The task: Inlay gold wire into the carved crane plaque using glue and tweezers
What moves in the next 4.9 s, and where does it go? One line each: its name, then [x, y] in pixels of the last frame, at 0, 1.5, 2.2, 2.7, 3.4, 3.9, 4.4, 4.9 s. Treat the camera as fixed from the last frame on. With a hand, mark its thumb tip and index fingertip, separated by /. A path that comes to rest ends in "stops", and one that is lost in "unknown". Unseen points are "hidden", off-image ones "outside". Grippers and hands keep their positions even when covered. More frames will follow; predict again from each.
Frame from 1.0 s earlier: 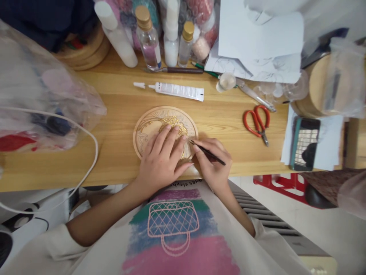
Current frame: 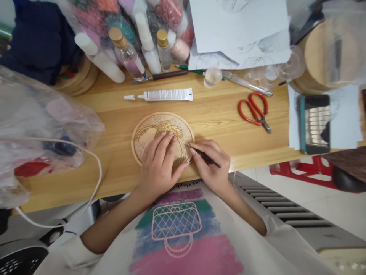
black tweezers: [204, 156] [206, 153] [202, 153] [202, 153] [205, 147] [206, 148] [204, 151] [204, 151]

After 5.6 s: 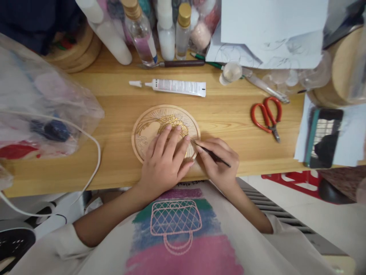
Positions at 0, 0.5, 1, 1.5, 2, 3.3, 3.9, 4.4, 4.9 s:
black tweezers: [212, 154] [222, 155] [215, 156] [214, 158] [214, 158] [215, 156] [216, 157] [209, 154] [205, 154]
right hand: [200, 149]/[194, 144] [207, 148]/[203, 144] [202, 151]/[198, 147] [201, 153]/[197, 145] [200, 153]/[198, 145] [201, 152]/[198, 145] [202, 152]/[199, 145] [196, 147]/[193, 142] [195, 146]/[190, 142]

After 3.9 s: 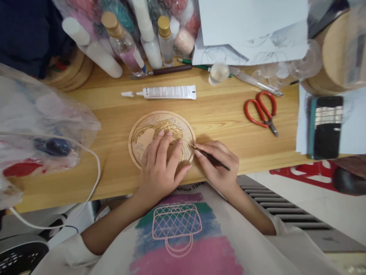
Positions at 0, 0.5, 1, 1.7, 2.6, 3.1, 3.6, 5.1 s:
black tweezers: [211, 157] [204, 155] [200, 155] [197, 158] [205, 158] [206, 156] [203, 152] [207, 148]
right hand: [197, 154]/[193, 148] [191, 150]/[187, 144] [190, 149]/[184, 146] [189, 149]/[182, 145] [194, 153]/[188, 147] [194, 152]/[189, 145] [190, 149]/[185, 142] [193, 147]/[187, 141]

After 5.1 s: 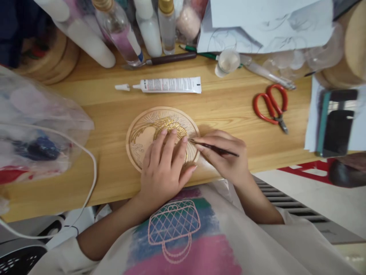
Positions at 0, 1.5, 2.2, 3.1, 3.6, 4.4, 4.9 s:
black tweezers: [214, 148] [220, 156] [220, 157] [219, 157] [219, 156] [217, 154] [216, 151]
right hand: [198, 147]/[193, 141] [203, 154]/[198, 148] [203, 155]/[198, 149] [202, 155]/[197, 150] [202, 154]/[199, 148] [200, 152]/[194, 145] [201, 150]/[193, 145]

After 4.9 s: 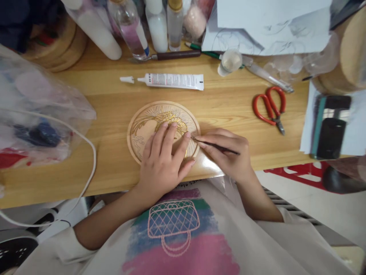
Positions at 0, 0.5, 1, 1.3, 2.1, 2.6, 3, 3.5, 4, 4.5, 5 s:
black tweezers: [216, 146] [219, 145] [219, 145] [220, 148] [218, 152] [217, 152] [217, 154] [215, 154] [222, 151] [229, 149] [222, 153]
right hand: [201, 145]/[193, 139] [201, 145]/[195, 139] [203, 145]/[195, 140] [204, 147]/[197, 142] [203, 149]/[197, 142] [201, 149]/[195, 144] [202, 150]/[196, 144] [201, 151]/[196, 143] [204, 149]/[200, 142] [210, 143]/[208, 138] [204, 149]/[200, 146]

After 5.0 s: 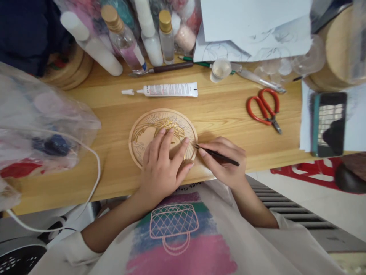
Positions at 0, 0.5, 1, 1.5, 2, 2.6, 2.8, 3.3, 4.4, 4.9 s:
black tweezers: [218, 155] [215, 158] [216, 154] [215, 157] [210, 164] [206, 166] [207, 167] [226, 160] [228, 143] hidden
white glue tube: [169, 90] [169, 90] [169, 90] [169, 90] [169, 90] [169, 90] [169, 90] [169, 90] [169, 90] [196, 103]
left hand: [189, 161]/[189, 141] [190, 161]/[188, 140] [189, 160]/[188, 141] [190, 160]/[188, 140] [189, 161]/[186, 141] [188, 161]/[185, 139] [188, 161]/[185, 140] [188, 161]/[183, 140] [144, 96]/[148, 83] [170, 113]/[166, 95]
right hand: [201, 151]/[197, 149] [201, 153]/[194, 150] [200, 151]/[196, 149] [201, 153]/[196, 150] [198, 157]/[194, 152] [197, 158]/[194, 152] [197, 159]/[194, 151] [210, 151]/[208, 148] [233, 130]/[217, 123] [214, 130]/[202, 125]

